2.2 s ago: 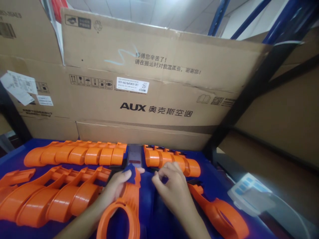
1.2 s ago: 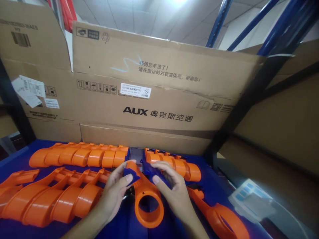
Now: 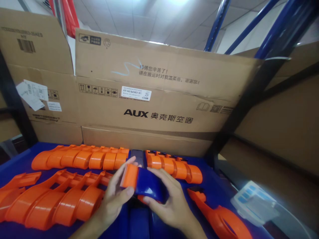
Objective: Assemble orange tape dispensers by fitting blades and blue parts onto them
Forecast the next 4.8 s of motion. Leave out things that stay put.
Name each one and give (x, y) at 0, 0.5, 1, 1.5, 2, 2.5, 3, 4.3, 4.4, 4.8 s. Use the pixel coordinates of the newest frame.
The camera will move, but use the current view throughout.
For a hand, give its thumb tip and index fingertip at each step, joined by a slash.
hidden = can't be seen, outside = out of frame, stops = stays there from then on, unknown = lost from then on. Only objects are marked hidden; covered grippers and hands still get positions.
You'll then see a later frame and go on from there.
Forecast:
orange tape dispenser: (139, 183) (137, 175) (137, 174) (150, 202) (135, 173) (200, 152) (206, 170) (205, 174) stops
left hand: (132, 183)/(131, 160) (136, 181)/(132, 168) (136, 182)/(132, 166) (141, 192)/(141, 171) (122, 163)/(122, 165) (139, 179)/(137, 170) (142, 187)/(143, 188) (123, 165)/(130, 151) (120, 167)/(129, 153) (120, 165)/(130, 151)
right hand: (145, 195)/(148, 168) (145, 193)/(147, 171) (145, 195)/(148, 169) (159, 183)/(144, 175) (146, 197)/(150, 170) (200, 158)/(209, 152) (205, 165)/(217, 164) (175, 164)/(170, 160) stops

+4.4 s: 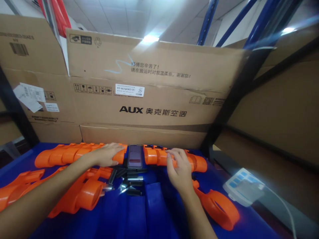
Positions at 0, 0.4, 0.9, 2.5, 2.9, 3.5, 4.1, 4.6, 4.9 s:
orange tape dispenser: (119, 155) (121, 151) (148, 183) (120, 172) (120, 173) (120, 173) (127, 177) (129, 181) (127, 182)
left hand: (118, 160)/(127, 147) (118, 159)/(128, 146) (138, 202)/(162, 180) (116, 151)/(123, 158) (117, 151)/(124, 158) (117, 152)/(123, 158) (128, 156)/(129, 158) (128, 159)/(132, 158) (128, 157)/(135, 158)
right hand: (169, 154)/(166, 151) (169, 154)/(165, 152) (159, 155)/(155, 149) unknown

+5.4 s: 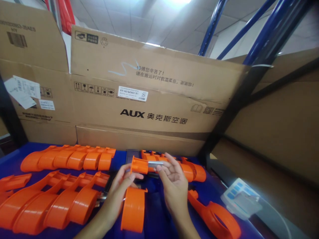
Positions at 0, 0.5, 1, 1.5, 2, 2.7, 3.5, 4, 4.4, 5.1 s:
orange tape dispenser: (135, 199) (135, 198) (135, 200) (137, 201) (135, 198) (129, 192) (129, 191) (138, 202) (140, 206) (131, 208)
metal blade: (157, 163) (157, 163) (157, 165) (150, 163) (142, 160) (136, 155) (136, 156) (142, 162) (144, 166) hidden
black plastic blade guard: hidden hidden hidden hidden hidden hidden hidden (153, 171) (148, 171) (135, 168)
left hand: (134, 171)/(135, 167) (135, 171)/(136, 167) (136, 171)/(138, 170) (137, 174)/(138, 169) (135, 170)/(136, 167) (129, 166)/(130, 167) (129, 167)/(130, 166) (137, 175)/(137, 169) (140, 182)/(140, 172) (137, 176)/(133, 173)
right hand: (159, 165)/(166, 154) (160, 164)/(165, 163) (158, 166)/(161, 163) (154, 166)/(156, 163) (152, 169)/(148, 161) (157, 180)/(153, 176) (156, 177)/(154, 174) (153, 177)/(153, 171) (152, 177)/(149, 168) (158, 182)/(163, 184)

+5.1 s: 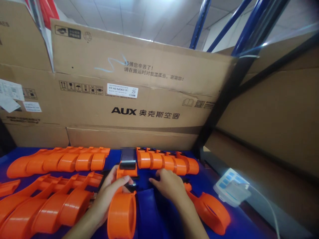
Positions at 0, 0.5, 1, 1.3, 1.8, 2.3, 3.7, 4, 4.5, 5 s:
orange tape dispenser: (123, 205) (123, 205) (124, 203) (124, 202) (124, 201) (124, 201) (125, 206) (129, 211) (122, 215) (115, 204)
black plastic blade guard: (128, 165) (131, 170) (129, 169) (129, 168) (128, 167) (128, 168) (133, 173) hidden hidden hidden
small blue plastic plug: hidden hidden (149, 167) (149, 165) (140, 174) (138, 176) hidden hidden hidden hidden
blue plastic side plate: hidden hidden hidden hidden hidden hidden (141, 179) (139, 180) (130, 178) (113, 165)
left hand: (129, 173)/(126, 171) (131, 175)/(129, 174) (130, 173)/(129, 170) (129, 172)/(128, 171) (129, 170)/(128, 170) (129, 171)/(128, 170) (134, 177)/(133, 166) (136, 187)/(136, 164) (132, 176)/(135, 167) (113, 160)/(126, 161)
right hand: (152, 177)/(157, 179) (152, 179)/(155, 177) (147, 166)/(147, 170) (146, 165)/(147, 168) (139, 173)/(142, 178) (140, 176)/(140, 182) (146, 170)/(144, 159) (142, 171)/(140, 161) (136, 171)/(137, 171) (151, 186)/(151, 182)

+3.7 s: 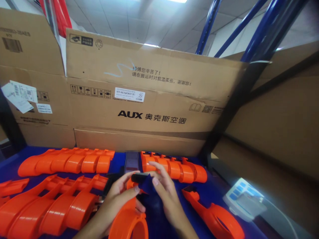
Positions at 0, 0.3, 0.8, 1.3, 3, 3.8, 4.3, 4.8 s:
orange tape dispenser: (131, 212) (135, 218) (128, 222) (121, 210) (136, 211) (141, 191) (141, 190) (131, 177)
blue plastic side plate: (148, 185) (145, 186) (136, 184) (119, 169) (128, 177) (126, 172) (126, 174) hidden
curved blue plastic cover: hidden hidden hidden (153, 217) (145, 176) (144, 173) (142, 174) (142, 184)
left hand: (140, 183)/(138, 171) (143, 193)/(141, 169) (138, 182)/(140, 172) (120, 164)/(132, 166) (130, 176)/(138, 169) (129, 172)/(127, 164) (128, 174)/(126, 163) (125, 178)/(123, 158)
right hand: (153, 176)/(150, 164) (149, 177)/(147, 167) (142, 177)/(143, 176) (156, 193)/(156, 189) (148, 178)/(144, 168) (149, 177)/(148, 168) (148, 179)/(146, 169) (140, 197)/(145, 170)

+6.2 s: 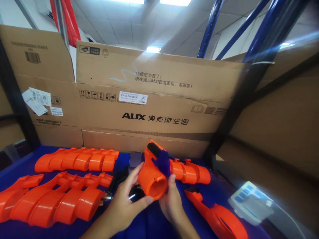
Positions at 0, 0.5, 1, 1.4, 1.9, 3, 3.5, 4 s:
orange tape dispenser: (154, 173) (119, 150) (124, 154) (124, 157) (123, 159) (120, 161) stops
black plastic blade guard: (154, 149) (126, 139) (126, 146) hidden hidden hidden hidden hidden
orange tape dispenser: (110, 161) hidden hidden hidden hidden hidden (106, 161) (112, 146)
left hand: (150, 197)/(144, 165) (123, 152)/(118, 141) (128, 154)/(125, 149) (128, 155)/(125, 153) (128, 156)/(124, 153) (117, 168)/(125, 154) (104, 167)/(116, 149) (112, 157)/(119, 137)
right hand: (172, 173)/(153, 162) (176, 166)/(157, 166) (179, 166)/(159, 172) (181, 165)/(159, 173) (180, 166)/(159, 174) (182, 166)/(162, 174) (184, 166)/(162, 173) (174, 166)/(159, 171)

